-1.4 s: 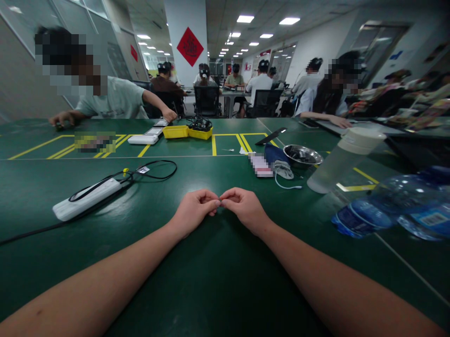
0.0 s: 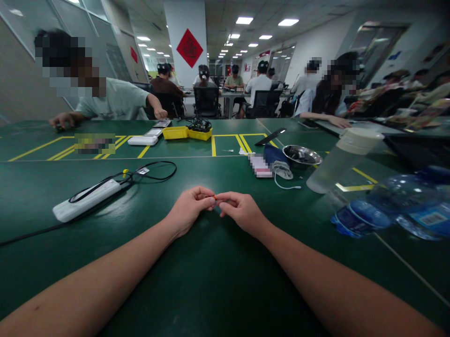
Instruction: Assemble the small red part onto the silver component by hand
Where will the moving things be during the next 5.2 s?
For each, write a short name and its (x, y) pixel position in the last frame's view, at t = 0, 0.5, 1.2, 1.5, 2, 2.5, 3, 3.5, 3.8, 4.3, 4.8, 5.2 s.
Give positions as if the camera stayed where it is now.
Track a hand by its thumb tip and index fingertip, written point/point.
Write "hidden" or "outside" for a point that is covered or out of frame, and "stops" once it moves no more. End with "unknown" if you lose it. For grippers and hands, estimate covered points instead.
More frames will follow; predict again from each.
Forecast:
left hand: (217, 200)/(214, 197) (218, 203)/(217, 199) (218, 202)/(218, 201) (218, 201)/(218, 201) (218, 202)/(217, 201) (219, 203)/(218, 203) (218, 195)/(221, 196) (220, 206)/(223, 195) (219, 205)/(220, 200) (221, 206)/(221, 202) (220, 206)/(222, 203) (218, 203)/(220, 200)
right hand: (220, 205)/(214, 199) (220, 204)/(217, 198) (219, 207)/(219, 202) (219, 207)/(218, 201) (220, 207)/(220, 202) (219, 211)/(221, 207) (216, 214)/(211, 205) (218, 212)/(215, 195) (220, 207)/(221, 206) (223, 202)/(221, 201) (227, 199)/(224, 198) (225, 201)/(223, 198)

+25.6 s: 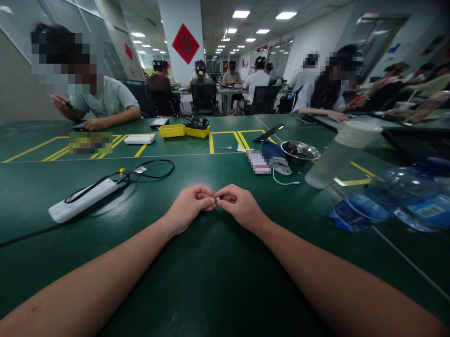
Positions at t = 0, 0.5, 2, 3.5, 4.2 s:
small silver component: (218, 199) (216, 201) hidden (133, 225) (212, 207)
left hand: (217, 200)/(214, 197) (218, 203)/(219, 192) (185, 212)/(181, 215) (134, 222)/(136, 222) (214, 213)/(224, 204)

